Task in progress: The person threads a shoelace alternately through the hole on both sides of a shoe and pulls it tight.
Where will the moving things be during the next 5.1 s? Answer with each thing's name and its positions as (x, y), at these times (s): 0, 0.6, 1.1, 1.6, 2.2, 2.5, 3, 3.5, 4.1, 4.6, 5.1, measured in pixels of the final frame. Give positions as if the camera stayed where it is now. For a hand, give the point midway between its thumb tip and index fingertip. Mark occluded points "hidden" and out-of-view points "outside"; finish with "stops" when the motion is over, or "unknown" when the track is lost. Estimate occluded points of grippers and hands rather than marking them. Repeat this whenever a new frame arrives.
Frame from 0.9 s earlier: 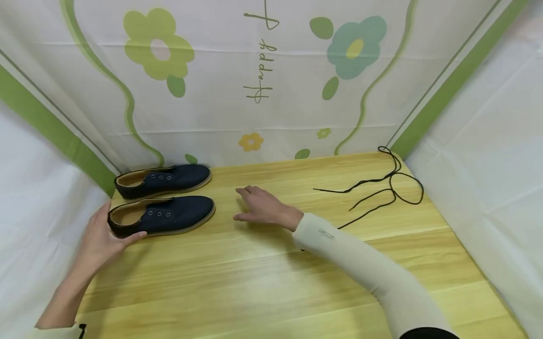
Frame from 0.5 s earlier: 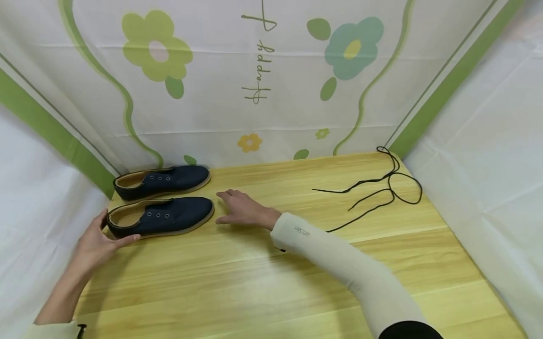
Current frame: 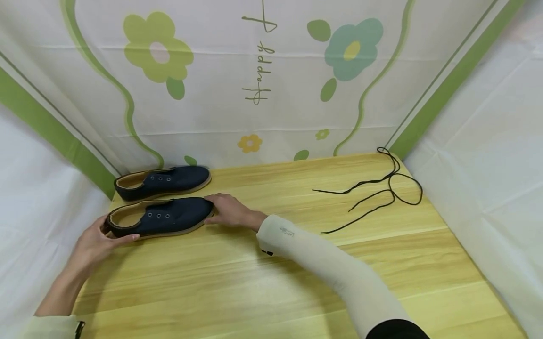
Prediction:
navy blue shoe: (161, 218) (163, 217) (184, 213) (220, 210) (250, 216) (256, 220) stops
left hand: (119, 223) (120, 226) (144, 222) (183, 216) (211, 222) (217, 227) (220, 230) (220, 229) (233, 222) (249, 223) (254, 221)
right hand: (201, 211) (201, 207) (224, 203) (258, 202) (287, 208) (293, 212) (294, 215) (295, 216) (311, 219) (326, 235) (329, 235)

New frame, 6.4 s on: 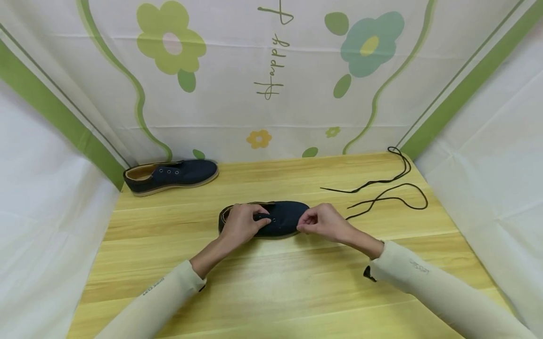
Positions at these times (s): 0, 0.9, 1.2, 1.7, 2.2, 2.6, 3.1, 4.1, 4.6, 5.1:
black shoelace: (410, 205) (399, 205) (399, 205) (400, 205) (400, 205) (399, 205) (392, 207) (334, 220) (329, 216) (318, 220)
right hand: (299, 232) (280, 230) (278, 229) (277, 225) (276, 224) (273, 222) (280, 207) (332, 178) (356, 171) (376, 171)

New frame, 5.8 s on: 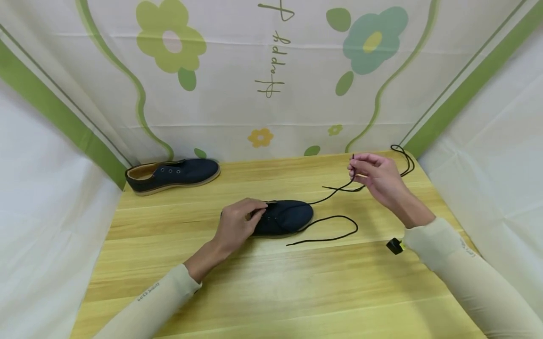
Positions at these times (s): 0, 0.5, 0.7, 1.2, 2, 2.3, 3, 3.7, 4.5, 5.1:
black shoelace: (319, 220) (320, 220) (320, 220) (315, 222) (318, 240) (317, 240) (315, 241) (313, 240) (312, 224) (314, 222)
left hand: (266, 211) (266, 200) (267, 201) (269, 202) (266, 197) (266, 197) (266, 198) (266, 203) stops
right hand: (352, 161) (317, 175) (305, 181) (287, 195) (278, 205) (275, 207) (272, 205) (270, 201) (272, 195) (298, 169)

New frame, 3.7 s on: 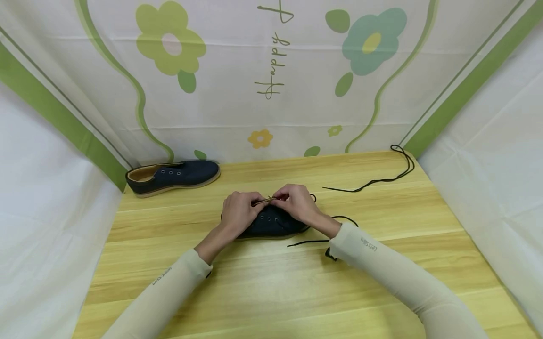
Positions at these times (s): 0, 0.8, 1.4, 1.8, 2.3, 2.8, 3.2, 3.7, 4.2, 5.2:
black shoelace: (314, 241) (312, 225) (314, 223) (314, 223) (312, 224) (301, 217) (290, 213) (289, 197) (294, 194) (295, 200)
right hand: (270, 202) (272, 196) (298, 170) (321, 159) (351, 154) (375, 154) (389, 156) (408, 159) (413, 151) (342, 151)

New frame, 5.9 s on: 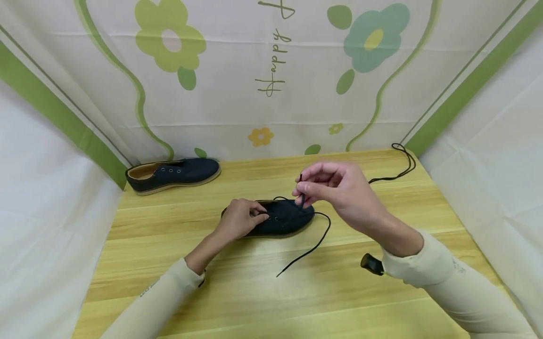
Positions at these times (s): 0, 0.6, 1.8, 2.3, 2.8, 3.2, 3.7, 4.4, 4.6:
black shoelace: (317, 213) (319, 242) (291, 245) (290, 245) (290, 245) (289, 244) (292, 244) (282, 240) (280, 238)
right hand: (298, 187) (279, 202) (275, 228) (272, 227) (273, 222) (269, 221) (269, 221) (273, 202) (281, 196)

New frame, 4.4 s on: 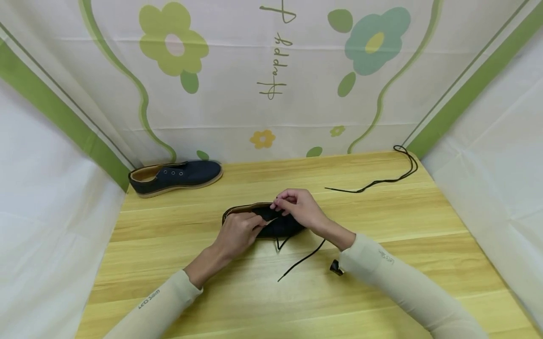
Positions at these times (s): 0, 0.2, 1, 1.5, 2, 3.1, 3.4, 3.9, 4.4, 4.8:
black shoelace: (283, 242) (282, 240) (292, 202) (293, 204) (293, 205) (293, 207) (298, 209) (312, 207) (321, 246) (320, 216)
left hand: (265, 227) (265, 227) (265, 226) (265, 225) (265, 224) (265, 223) (265, 221) (260, 209) (261, 205) (263, 206)
right hand: (274, 204) (282, 198) (326, 172) (357, 156) (383, 152) (390, 153) (369, 154) (319, 180) (281, 220) (263, 244)

